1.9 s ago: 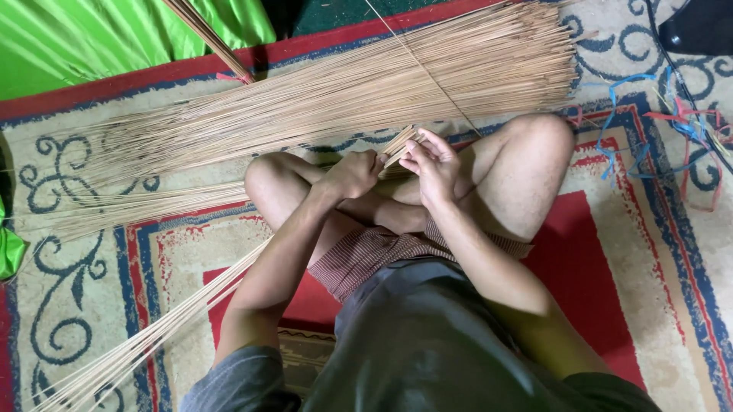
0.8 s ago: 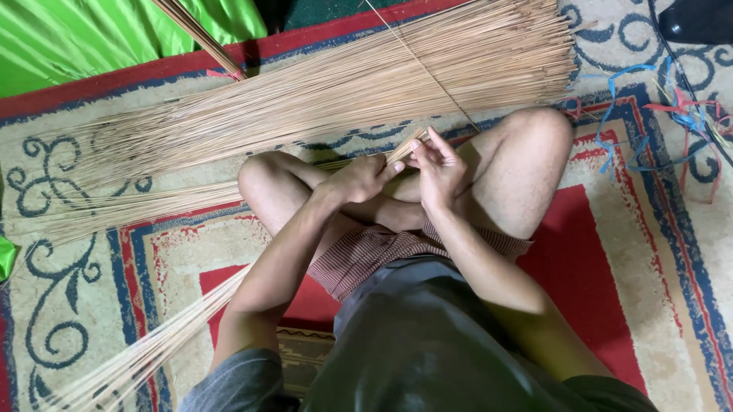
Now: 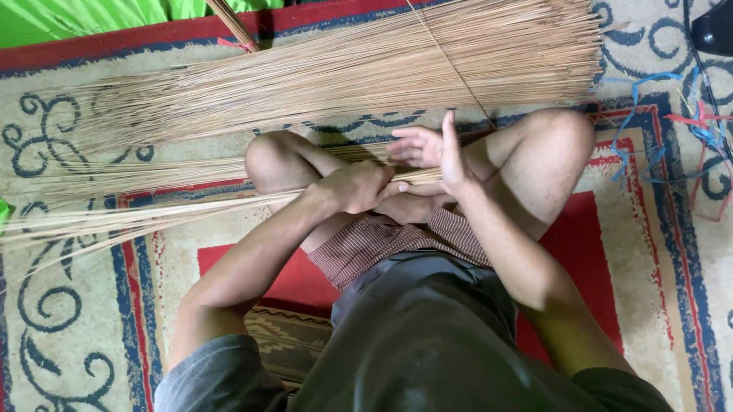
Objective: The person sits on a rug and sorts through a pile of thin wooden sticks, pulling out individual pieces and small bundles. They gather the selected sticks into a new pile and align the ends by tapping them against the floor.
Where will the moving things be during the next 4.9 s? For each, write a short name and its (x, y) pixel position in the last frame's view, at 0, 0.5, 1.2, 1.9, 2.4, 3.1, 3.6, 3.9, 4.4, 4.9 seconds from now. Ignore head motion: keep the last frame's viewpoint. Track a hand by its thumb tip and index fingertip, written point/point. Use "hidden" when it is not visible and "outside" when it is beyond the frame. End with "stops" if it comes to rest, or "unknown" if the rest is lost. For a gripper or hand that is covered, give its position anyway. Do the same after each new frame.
bundle of thin wooden sticks: (229, 206) (219, 187) (229, 208) (234, 250) (223, 251) (228, 250) (220, 253) (218, 253) (228, 240) (239, 192)
few thin wooden sticks: hidden hidden hidden hidden hidden hidden hidden hidden (227, 122) (204, 191)
left hand: (409, 186)/(385, 190) (391, 191)/(374, 183) (401, 190)/(385, 184) (403, 194)/(397, 192) (341, 149)/(328, 155) (347, 145)/(336, 155) (344, 147)/(334, 157) (346, 147)/(334, 156) (351, 138)/(338, 149) (390, 97)/(375, 106)
right hand: (457, 115)/(392, 131) (409, 195)/(411, 186) (413, 181)/(417, 171) (416, 179)/(421, 176) (435, 136)/(435, 126) (434, 146)/(432, 141) (436, 144)/(433, 143) (432, 143)/(429, 140) (429, 121)/(427, 123) (413, 134)/(411, 139)

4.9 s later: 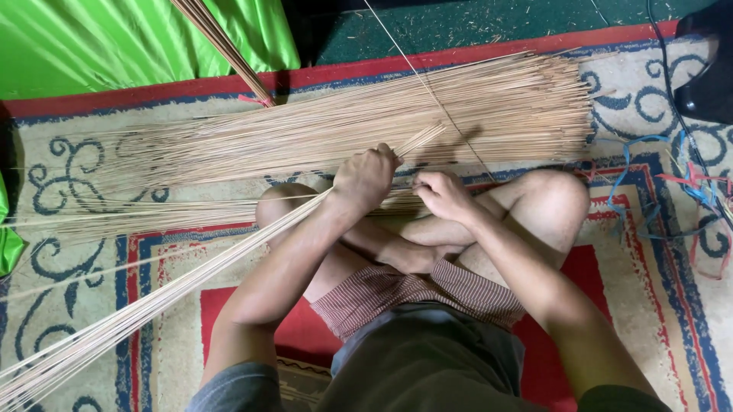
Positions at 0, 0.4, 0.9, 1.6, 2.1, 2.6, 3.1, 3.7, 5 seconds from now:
bundle of thin wooden sticks: (252, 241) (234, 298) (242, 309) (262, 309) (262, 314) (261, 327) (253, 270) stops
few thin wooden sticks: (218, 238) (234, 315) (254, 316) (267, 318) hidden hidden hidden hidden hidden
left hand: (397, 158)/(383, 165) (390, 230)/(383, 240) (400, 216)/(388, 236) (397, 207)/(385, 225) (399, 213)/(389, 229) (400, 211)/(387, 229) (412, 241)/(394, 247) (412, 248)/(394, 256) (400, 239)/(391, 236)
right hand: (418, 189)/(416, 193) (418, 223)/(410, 224) (433, 200)/(437, 191) (422, 191)/(427, 176) (423, 187)/(431, 176) (423, 187)/(431, 175) (461, 165)/(411, 177) (467, 168)/(410, 177) (423, 242)/(437, 234)

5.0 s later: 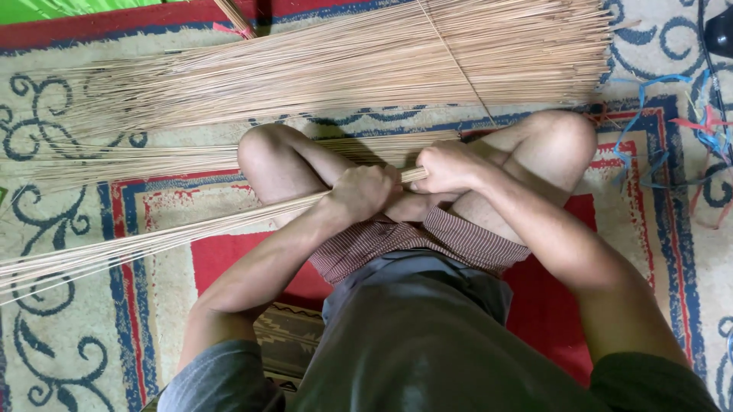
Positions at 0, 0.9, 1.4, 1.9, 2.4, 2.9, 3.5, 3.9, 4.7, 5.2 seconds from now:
bundle of thin wooden sticks: (240, 220) (240, 210) (239, 206) (241, 215) (238, 220) (239, 239) (232, 253) stops
left hand: (391, 188)/(382, 186) (404, 192)/(390, 184) (398, 193)/(390, 191) (404, 202)/(392, 205) (395, 181)/(384, 182) (399, 188)/(383, 201) (364, 155)/(355, 168) (361, 151)/(356, 170) (361, 151)/(356, 169) (363, 144)/(356, 164)
right hand: (415, 192)/(431, 184) (416, 187)/(427, 187) (415, 198)/(431, 195) (416, 205)/(428, 198) (415, 179)/(413, 153) (501, 89)/(436, 103) (442, 132)/(439, 125) (443, 141)/(441, 138) (438, 137)/(435, 132) (448, 113)/(446, 125)

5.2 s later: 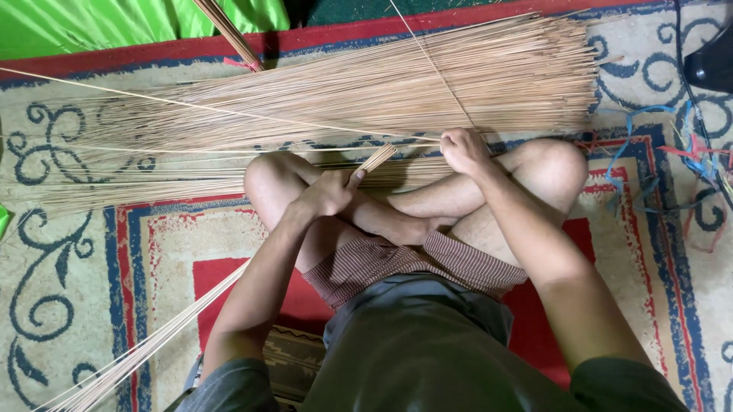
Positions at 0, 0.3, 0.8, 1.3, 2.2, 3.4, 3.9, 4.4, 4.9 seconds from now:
bundle of thin wooden sticks: (233, 278) (246, 247) (243, 273) (241, 283) (252, 287) (253, 257) (249, 252) (223, 250) (229, 251)
pair of thin wooden sticks: (235, 132) (230, 114) (233, 259) (247, 289) hidden hidden hidden hidden hidden
left hand: (364, 170)/(357, 188) (383, 147)/(373, 165) (379, 173)/(366, 184) (390, 179)/(383, 204) (399, 173)/(384, 196) (434, 211)/(410, 216) (426, 213)/(404, 221) (354, 161)/(335, 176) (350, 155)/(339, 171)
right hand: (444, 140)/(443, 151) (443, 140)/(435, 155) (421, 184)/(412, 189) (430, 165)/(435, 153) (418, 159)/(432, 139) (467, 134)/(419, 149) (487, 121)/(437, 131) (437, 142)/(434, 139) (442, 155)/(438, 147)

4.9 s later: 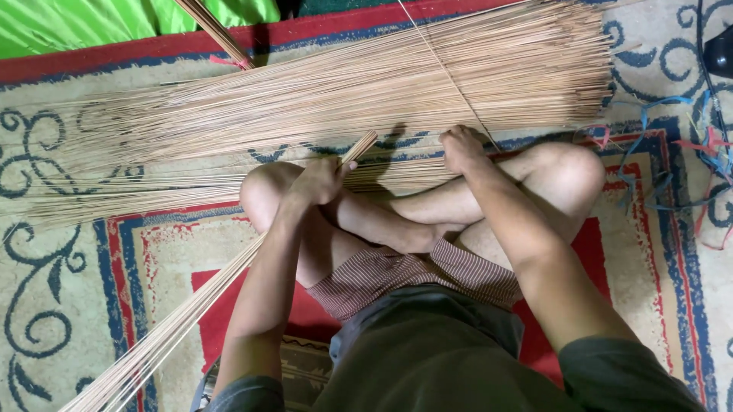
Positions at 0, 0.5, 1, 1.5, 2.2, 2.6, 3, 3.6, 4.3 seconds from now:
bundle of thin wooden sticks: (229, 272) (229, 273) (228, 274) (228, 272) (222, 273) (220, 272) (221, 272) (223, 274) (253, 282)
pair of thin wooden sticks: hidden hidden hidden hidden (246, 161) (244, 154) (254, 86) (268, 55) (249, 275)
left hand: (352, 165)/(341, 180) (355, 167)/(340, 183) (356, 166)/(340, 182) (355, 166)/(340, 183) (359, 168)/(340, 185) (356, 166)/(339, 181) (357, 169)/(337, 183) (362, 173)/(341, 185) (393, 161)/(372, 180)
right hand: (447, 154)/(443, 145) (447, 160)/(440, 156) (446, 160)/(441, 159) (445, 162)/(437, 157) (441, 139)/(435, 144) (447, 134)/(442, 139) (448, 133)/(445, 136) (446, 133)/(441, 136) (439, 164)/(433, 168)

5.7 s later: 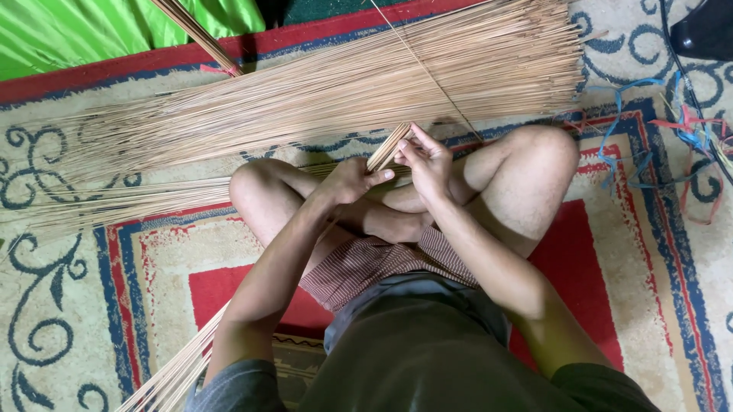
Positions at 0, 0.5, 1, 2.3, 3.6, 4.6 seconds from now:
bundle of thin wooden sticks: (254, 278) (253, 280) (245, 254) (238, 243) (235, 235) (233, 235)
left hand: (395, 173)/(375, 184) (392, 174)/(375, 189) (398, 214)/(386, 210) (394, 219)/(381, 217) (390, 198)/(373, 205) (377, 201)/(376, 199)
right hand: (401, 142)/(413, 122) (404, 142)/(414, 121) (446, 113)/(401, 123) (426, 124)/(388, 143) (409, 188)/(412, 182) (407, 206)/(414, 199)

